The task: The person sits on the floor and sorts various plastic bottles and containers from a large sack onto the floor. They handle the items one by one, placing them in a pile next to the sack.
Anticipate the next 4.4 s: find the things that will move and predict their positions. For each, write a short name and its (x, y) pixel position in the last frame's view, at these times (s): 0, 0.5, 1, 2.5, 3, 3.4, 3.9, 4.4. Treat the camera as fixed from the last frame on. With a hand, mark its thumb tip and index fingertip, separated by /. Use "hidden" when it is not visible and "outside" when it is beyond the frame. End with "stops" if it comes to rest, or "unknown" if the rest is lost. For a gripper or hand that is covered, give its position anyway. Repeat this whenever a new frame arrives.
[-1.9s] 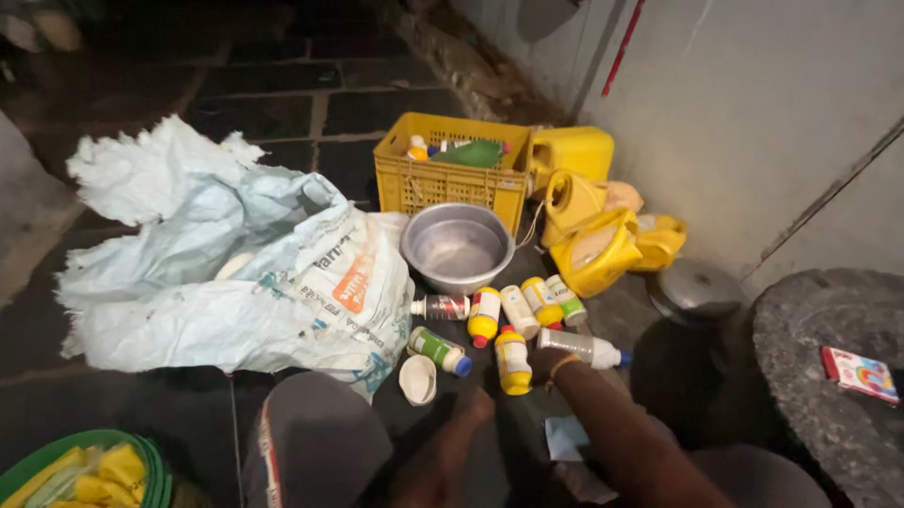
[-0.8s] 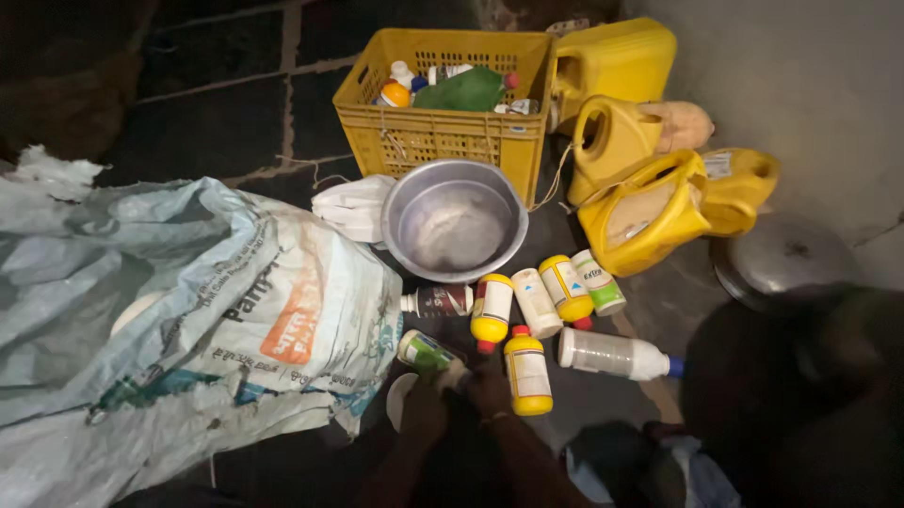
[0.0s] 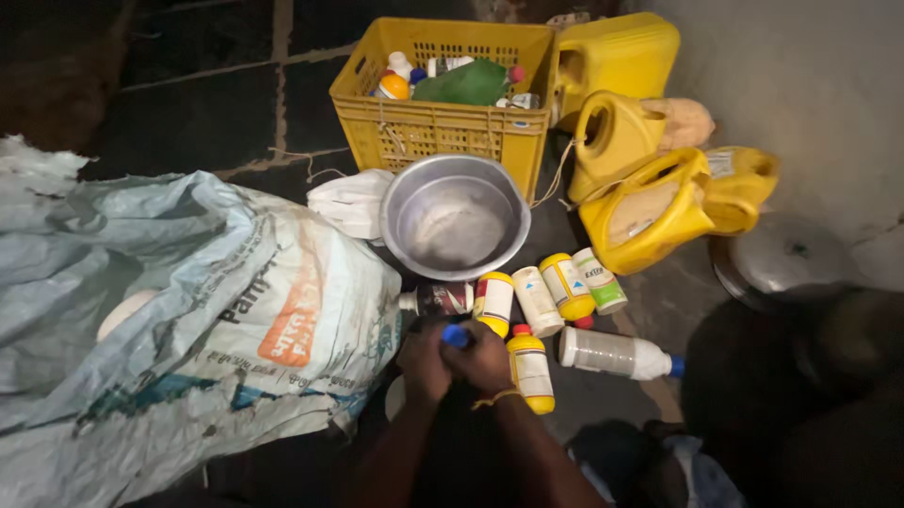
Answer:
small green-label bottle with blue cap: (452, 347) (433, 320) (438, 307) (424, 319) stops
yellow bottle with red cap: (531, 371) (517, 358) (522, 353) (472, 354) stops
yellow bottle with red cap: (493, 303) (493, 303) (493, 303) (493, 303) (487, 302) (493, 302) (484, 287) (485, 279)
left hand: (446, 352)/(444, 320) (451, 323)/(430, 301) (451, 309)/(435, 296) (469, 376)/(471, 336) (473, 375)/(474, 335) (472, 368)/(471, 332) (473, 373)/(472, 328) (402, 263)/(400, 250)
right hand: (443, 348)/(454, 335) (500, 371)/(541, 344) (513, 354)/(554, 330) (499, 339)/(501, 337) (473, 331)/(477, 329) (499, 314)/(514, 310) (484, 287)/(489, 270) (490, 291)/(495, 263)

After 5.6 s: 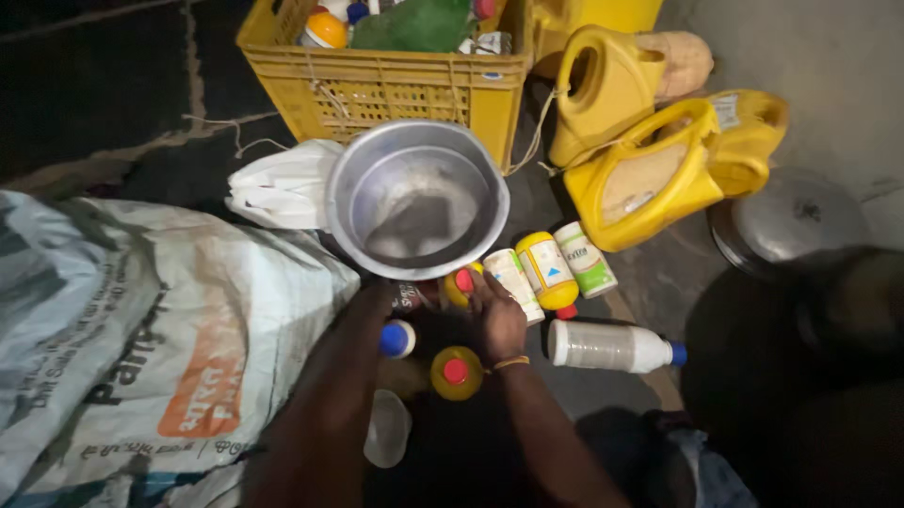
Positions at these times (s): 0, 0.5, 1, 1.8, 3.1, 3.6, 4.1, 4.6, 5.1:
yellow bottle with red cap: (462, 286) (464, 284) (458, 295) (425, 301) (432, 306) stops
dark bottle with white cap: (412, 296) (400, 298) (392, 300) (387, 297) stops
cream cylindrical container: (514, 285) (514, 285) (514, 285) (514, 285) (504, 310) (497, 311) (492, 307) (484, 308) (484, 308)
tall white bottle with blue cap: (614, 347) (614, 347) (614, 347) (614, 347) (614, 347) (614, 347) (614, 347) (614, 366) (562, 392)
left hand: (418, 273)/(415, 256) (389, 304)/(378, 283) (405, 307)/(386, 282) (399, 294)/(374, 276) (499, 331)/(495, 293) (480, 316)/(485, 296) (483, 331)/(478, 304) (550, 387)/(561, 361) (579, 453)/(576, 381)
right hand: (472, 294)/(471, 270) (473, 293)/(471, 270) (465, 303)/(464, 279) (435, 301)/(436, 280) (492, 324)/(515, 291) (501, 321)/(517, 295) (540, 330)/(551, 326) (617, 379)/(632, 344) (571, 402)/(564, 351)

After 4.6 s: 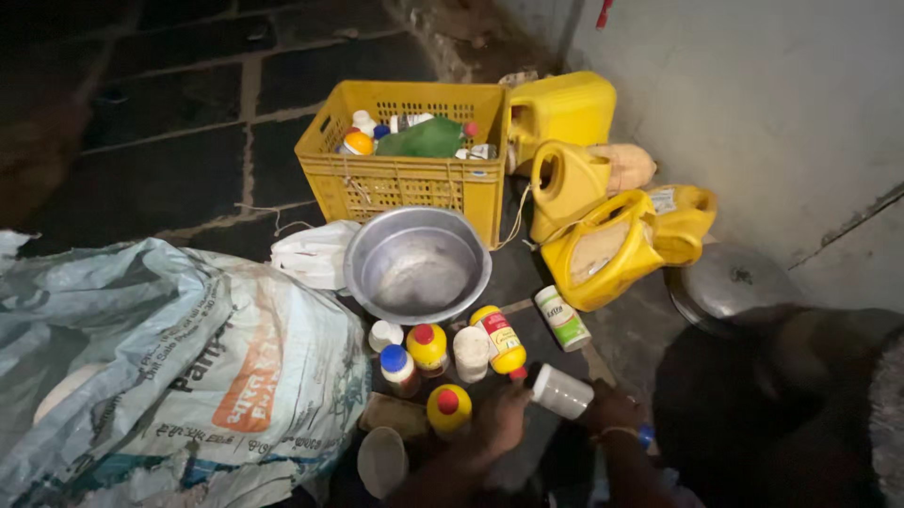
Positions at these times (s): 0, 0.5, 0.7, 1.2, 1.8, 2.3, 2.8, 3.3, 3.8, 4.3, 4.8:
yellow bottle with red cap: (449, 411) (449, 411) (449, 411) (449, 411) (449, 411) (449, 411) (449, 411) (430, 399) hidden hidden hidden
yellow bottle with red cap: (499, 341) (499, 341) (499, 341) (499, 341) (499, 341) (498, 328) (518, 337) (505, 327) (512, 329) stops
tall white bottle with blue cap: (579, 402) (532, 420) (520, 410) (493, 385) (487, 378) stops
open white container with green label: (562, 317) (562, 317) (562, 317) (562, 317) (562, 317) (562, 317) (562, 317) (562, 317) (554, 309) (560, 327) (555, 351)
left hand: (522, 414)/(531, 391) (546, 470)/(541, 402) (545, 418)/(510, 387) (508, 404)/(473, 381) (527, 436)/(528, 424) (517, 442)/(518, 436) (507, 418)/(507, 397) (483, 376)/(459, 339) (481, 394)/(464, 353) (496, 413)/(467, 358) (490, 412)/(464, 356)
right hand: (580, 410)/(592, 380) (538, 424)/(534, 383) (505, 387)/(517, 378) (514, 362)/(506, 365) (512, 359)/(520, 353) (498, 354)/(508, 347) (527, 340)/(530, 327) (507, 328)/(511, 308) (551, 334)/(577, 317) (567, 339)/(584, 330) (532, 359)/(557, 340)

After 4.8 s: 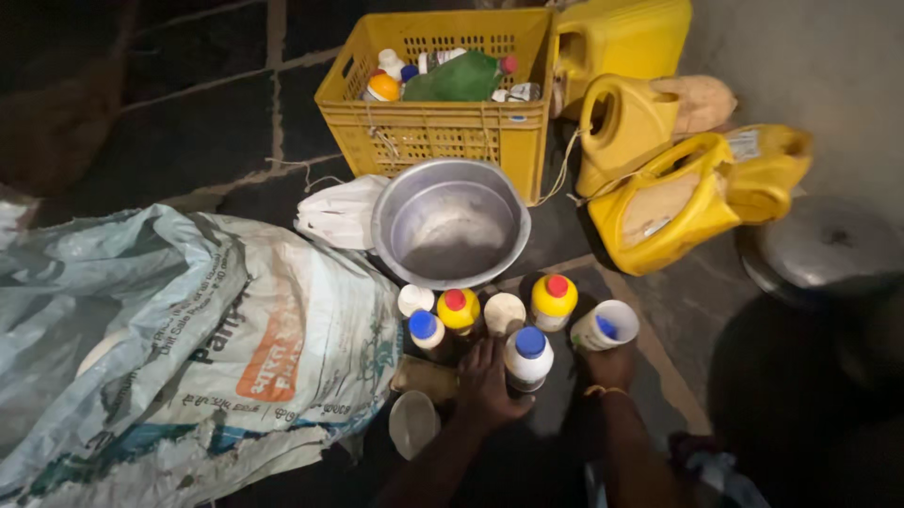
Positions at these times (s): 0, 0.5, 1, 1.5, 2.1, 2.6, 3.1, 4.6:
small green-label bottle with blue cap: (427, 333) (427, 333) (427, 333) (427, 333) (427, 333) (427, 333) (428, 341) (642, 400)
yellow bottle with red cap: hidden hidden (505, 365) (492, 384) (580, 374) (589, 362) stops
tall white bottle with blue cap: (528, 360) (528, 360) (534, 376) (521, 403) (646, 393) (673, 384) (671, 387) (684, 373)
left hand: (530, 397)/(501, 336) (532, 398)/(502, 333) (512, 387)/(500, 341) (488, 376)/(485, 373) (576, 383)/(588, 359) (596, 389)/(583, 338) (473, 341)/(460, 312) (526, 355)/(529, 320)
right hand: (577, 337)/(608, 316) (584, 355)/(609, 343) (544, 374)/(553, 328) (527, 392)/(534, 365) (658, 374)/(679, 360) (686, 367)/(707, 343) (680, 357)/(729, 339) (639, 401)/(658, 383)

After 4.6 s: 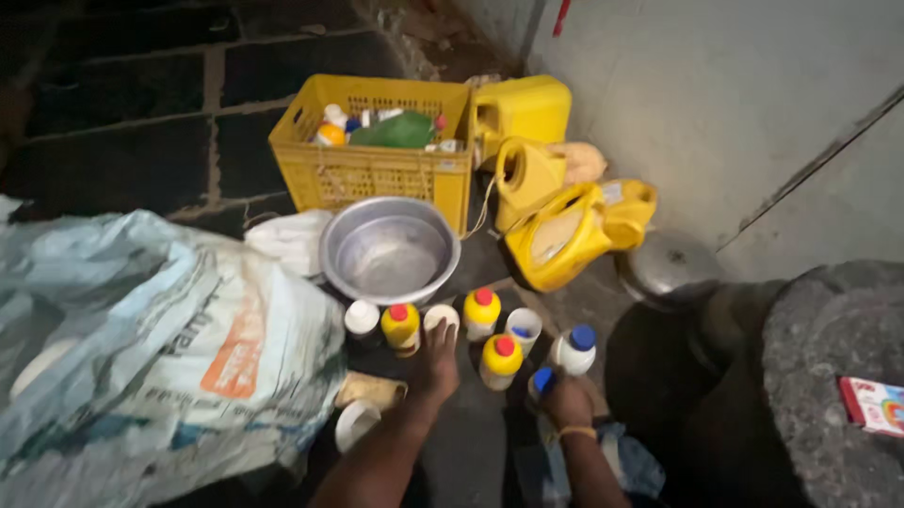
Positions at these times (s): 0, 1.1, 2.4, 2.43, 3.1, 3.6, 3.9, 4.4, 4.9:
yellow bottle with red cap: (401, 329) (401, 329) (400, 330) (399, 330) (460, 361) stops
dark bottle with white cap: (363, 325) (363, 325) (363, 325) (363, 325) (363, 325) (363, 325) (362, 321) (420, 323) (433, 317)
cream cylindrical container: (441, 325) (449, 357) (484, 401) stops
left hand: (450, 355)/(452, 323) (457, 375)/(431, 337) (394, 330)/(389, 312) (394, 332)/(389, 313) (451, 350)/(451, 343) (407, 338)/(403, 309) (365, 327)/(347, 300) (422, 327)/(408, 304) (438, 316)/(424, 300)
right hand: (539, 385)/(552, 370) (516, 376)/(528, 371) (441, 374)/(445, 358) (441, 375)/(445, 357) (469, 379)/(465, 361) (470, 372)/(464, 351) (466, 369)/(470, 353) stops

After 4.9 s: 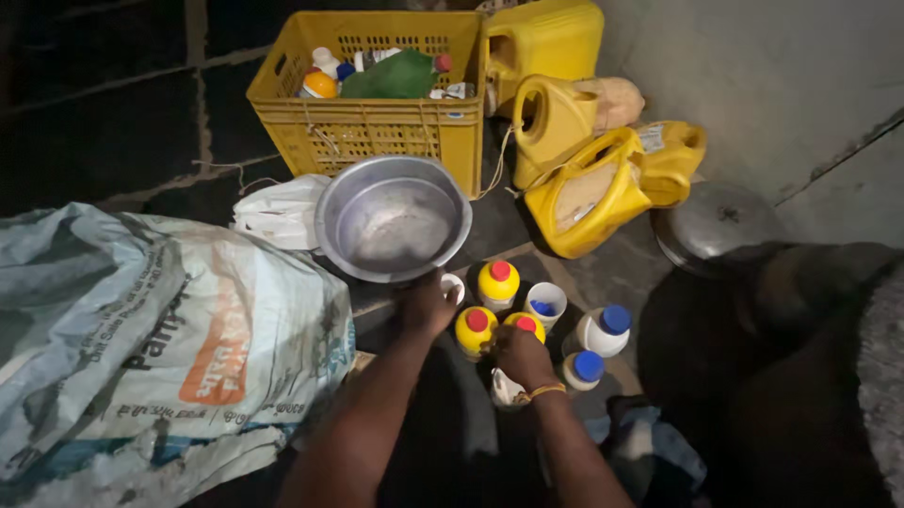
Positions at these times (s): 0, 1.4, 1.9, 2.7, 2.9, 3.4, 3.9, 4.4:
white cut plastic cup: hidden (353, 424) (389, 412) (540, 410) (595, 374) (699, 415) (633, 411) (630, 407)
flat brown rectangular piece: (360, 365) (405, 399) (425, 434) (494, 434) (555, 402) (673, 418) (659, 470) (639, 457)
left hand: (455, 291)/(439, 273) (378, 431)/(365, 415) (408, 420)/(400, 407) (507, 427)/(494, 396) (487, 434)/(476, 410) (465, 449)/(462, 430) (430, 432)/(425, 414) (249, 360)/(221, 342)
right hand: (487, 348)/(494, 341) (415, 424)/(413, 416) (438, 423)/(427, 410) (546, 408)/(535, 394) (580, 405)/(582, 385) (640, 433)/(652, 421) (615, 413)/(617, 413) (618, 409)/(626, 398)

